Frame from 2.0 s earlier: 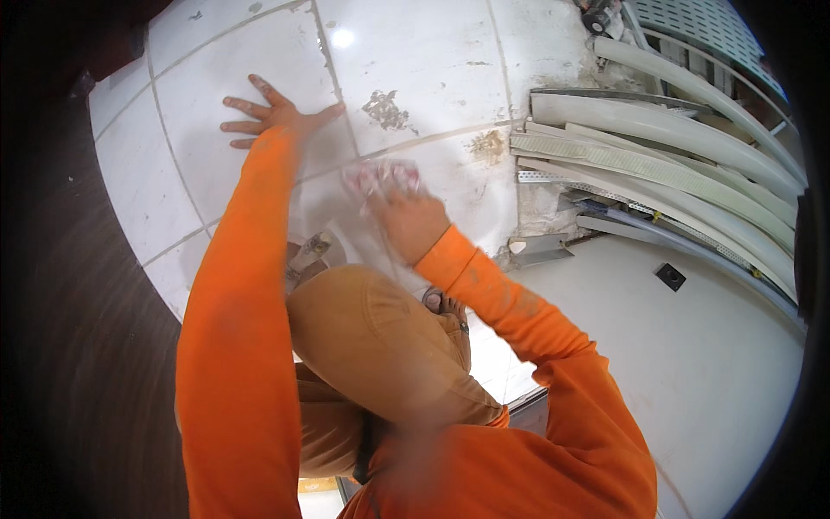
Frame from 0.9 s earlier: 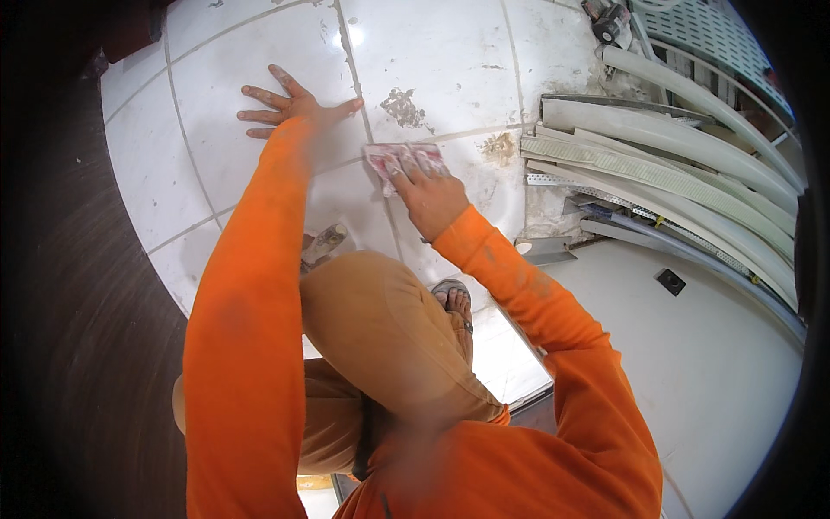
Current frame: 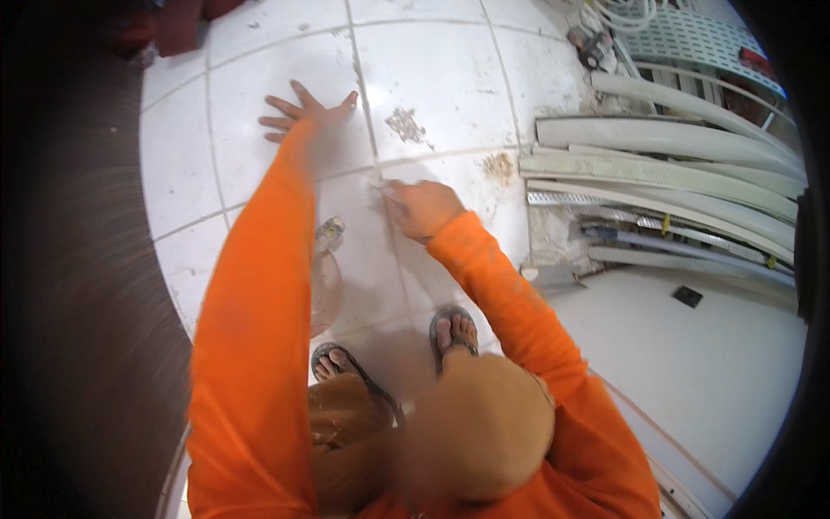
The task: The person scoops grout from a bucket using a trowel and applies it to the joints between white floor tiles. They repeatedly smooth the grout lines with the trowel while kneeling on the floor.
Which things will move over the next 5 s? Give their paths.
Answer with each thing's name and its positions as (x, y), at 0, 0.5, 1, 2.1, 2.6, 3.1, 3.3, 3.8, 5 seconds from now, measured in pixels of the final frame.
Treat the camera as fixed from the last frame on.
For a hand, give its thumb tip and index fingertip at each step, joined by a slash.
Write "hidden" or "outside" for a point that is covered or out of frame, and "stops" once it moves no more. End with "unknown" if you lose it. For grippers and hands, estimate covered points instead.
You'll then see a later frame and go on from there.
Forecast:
red plastic grout spreader: (384, 186) (431, 211) (288, 316) (223, 326) (255, 333) (215, 342) (218, 337) (254, 333) (232, 254)
metal putty knife with handle: (327, 237) (327, 237) (327, 237) (305, 323) (288, 313) (280, 332) (282, 333) (313, 298) (313, 279)
left hand: (362, 100)/(295, 83) (370, 196)/(330, 194) (304, 338)/(289, 306) (236, 340)/(217, 322) (267, 348)/(244, 327) (231, 361)/(210, 339) (237, 359)/(224, 336) (239, 357)/(231, 329) (228, 293)/(223, 270)
right hand: (399, 209)/(391, 185) (446, 229)/(440, 210) (346, 249)/(344, 226) (338, 333)/(332, 321) (316, 325)/(312, 316) (316, 339)/(308, 334) (313, 344)/(299, 336) (324, 301)/(318, 298) (333, 277)/(323, 228)

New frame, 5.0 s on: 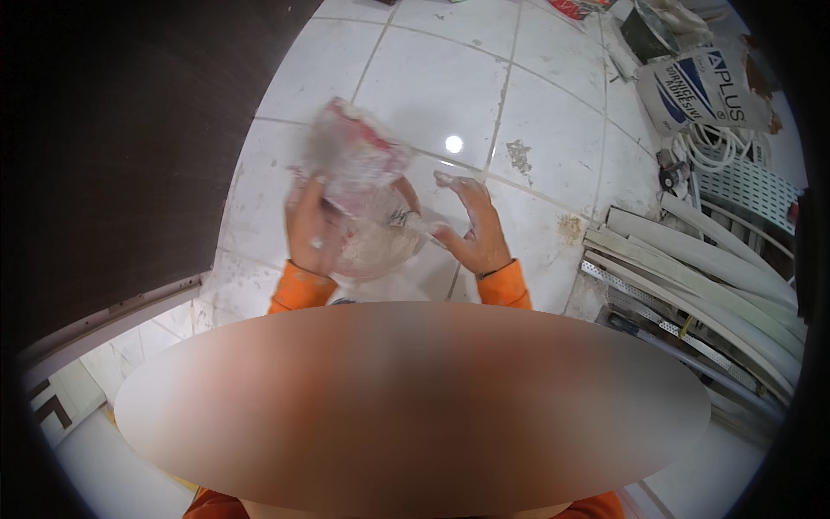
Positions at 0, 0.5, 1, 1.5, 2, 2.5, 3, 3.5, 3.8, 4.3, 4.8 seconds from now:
red plastic grout spreader: (353, 156) (318, 242) (340, 247) (318, 237) (339, 215) (498, 140) (620, 112) (570, 93) (512, 71) (611, 120) (578, 93)
metal putty knife with handle: (406, 221) (425, 210) (409, 247) (387, 233) (393, 245) (403, 245) stops
left hand: (327, 183)/(332, 165) (295, 252)/(308, 236) (309, 254)/(325, 236) (288, 249)/(302, 230) (311, 228)/(332, 205) (386, 215)/(391, 205) (229, 254)/(227, 246) (235, 292)/(228, 282) (239, 269)/(235, 257) (240, 300)/(235, 286) (235, 292)/(234, 280)
right hand: (426, 227)/(440, 184) (458, 227)/(447, 214) (435, 260)/(428, 241) (419, 245)/(402, 235) (408, 247)/(416, 210) (516, 152)/(514, 138) (622, 106)/(621, 109) (560, 92)/(567, 88) (481, 52)/(483, 52) (613, 104)/(618, 111) (564, 88)/(572, 87)

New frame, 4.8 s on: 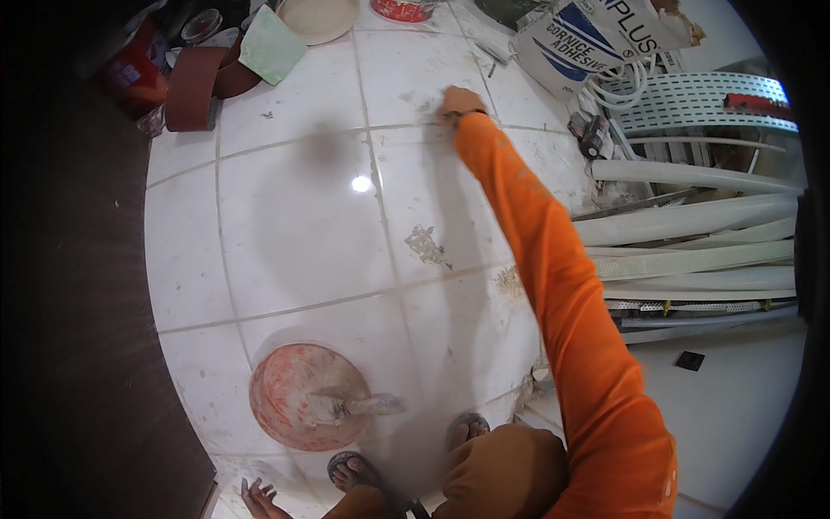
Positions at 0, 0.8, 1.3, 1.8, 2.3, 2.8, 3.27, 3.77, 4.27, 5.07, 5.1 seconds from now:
red plastic grout spreader: (447, 112) (422, 134) (463, 110) (367, 122) (438, 157) (347, 135) (392, 134) (377, 137) (350, 122) (296, 147) (284, 154)
left hand: (246, 489)/(238, 476) (237, 487)/(227, 475) (246, 497)/(237, 485) (224, 464)/(214, 450) (248, 492)/(236, 481) (257, 483)/(245, 472) (252, 493)/(237, 483) (258, 486)/(246, 476) (247, 481)/(235, 471) (250, 470)/(239, 459) (250, 469)/(238, 457)
right hand: (430, 116)/(438, 108) (417, 157)/(409, 143) (456, 116)/(458, 109) (367, 117)/(360, 110) (459, 171)/(438, 150) (357, 128)/(359, 124) (390, 157)/(381, 138) (377, 134)/(379, 131) (355, 147)/(350, 135) (299, 159)/(298, 152) (290, 167)/(290, 158)

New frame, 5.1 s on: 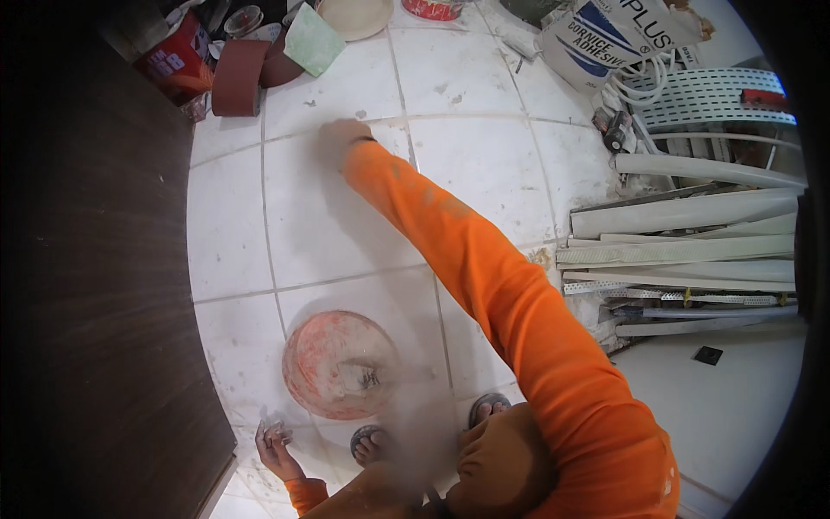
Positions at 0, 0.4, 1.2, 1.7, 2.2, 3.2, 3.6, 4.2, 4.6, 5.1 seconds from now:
red plastic grout spreader: (337, 131) (440, 83) (399, 105) (419, 111) (454, 114) (376, 153) (411, 108) (420, 92) (411, 113) (379, 104)
left hand: (272, 433)/(262, 422) (264, 450)/(252, 440) (269, 447)/(256, 437) (268, 449)/(256, 439) (266, 460)/(254, 450) (271, 444)/(259, 432) (245, 350)/(228, 340) (256, 335)/(229, 327) stops
right hand: (343, 143)/(342, 136) (451, 94)/(436, 76) (428, 111)/(403, 105) (444, 111)/(420, 118) (487, 118)/(457, 125) (376, 175)/(371, 163) (377, 102)/(387, 98) (409, 89)/(411, 94) (391, 107)/(401, 104) (361, 110)/(367, 104)

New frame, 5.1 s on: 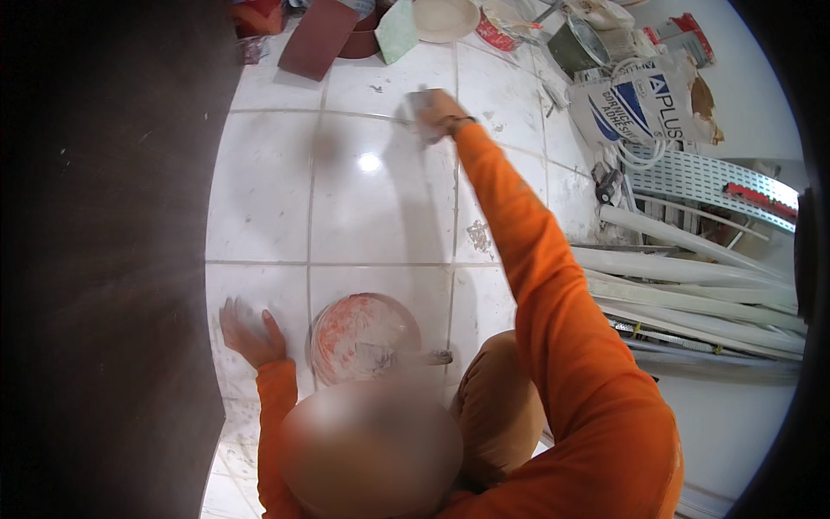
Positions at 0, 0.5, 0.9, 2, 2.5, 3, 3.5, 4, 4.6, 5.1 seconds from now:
red plastic grout spreader: (425, 114) (460, 129) (448, 129) (394, 148) (391, 120) (422, 124) (413, 127) (385, 126) (370, 110) (442, 140)
right hand: (409, 115)/(413, 110) (455, 121)/(458, 125) (434, 118)/(445, 118) (409, 166)/(394, 153) (367, 125)/(378, 118) (428, 149)/(416, 128) (410, 129)/(415, 123) (383, 147)/(369, 123) (403, 118)/(378, 113) (474, 139)/(443, 138)

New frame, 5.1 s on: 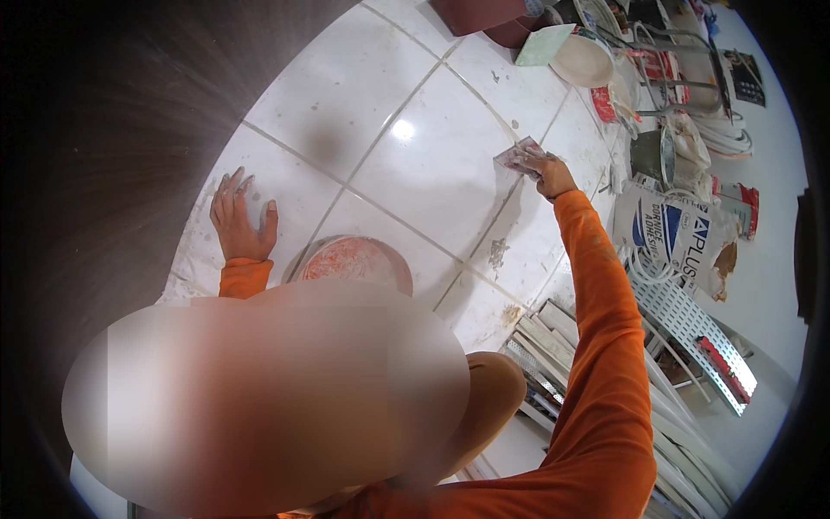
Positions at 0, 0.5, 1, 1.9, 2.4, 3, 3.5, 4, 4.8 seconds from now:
red plastic grout spreader: (520, 157) (481, 83) (492, 101) (483, 92) (508, 111) (480, 109) (503, 114) (515, 103) (461, 117)
right hand: (546, 174)/(522, 157) (504, 98)/(483, 77) (508, 130)/(493, 107) (514, 109)/(486, 92) (530, 132)/(514, 104) (507, 123)/(483, 102) (527, 125)/(499, 112) (527, 125)/(513, 97) (491, 128)/(472, 111)

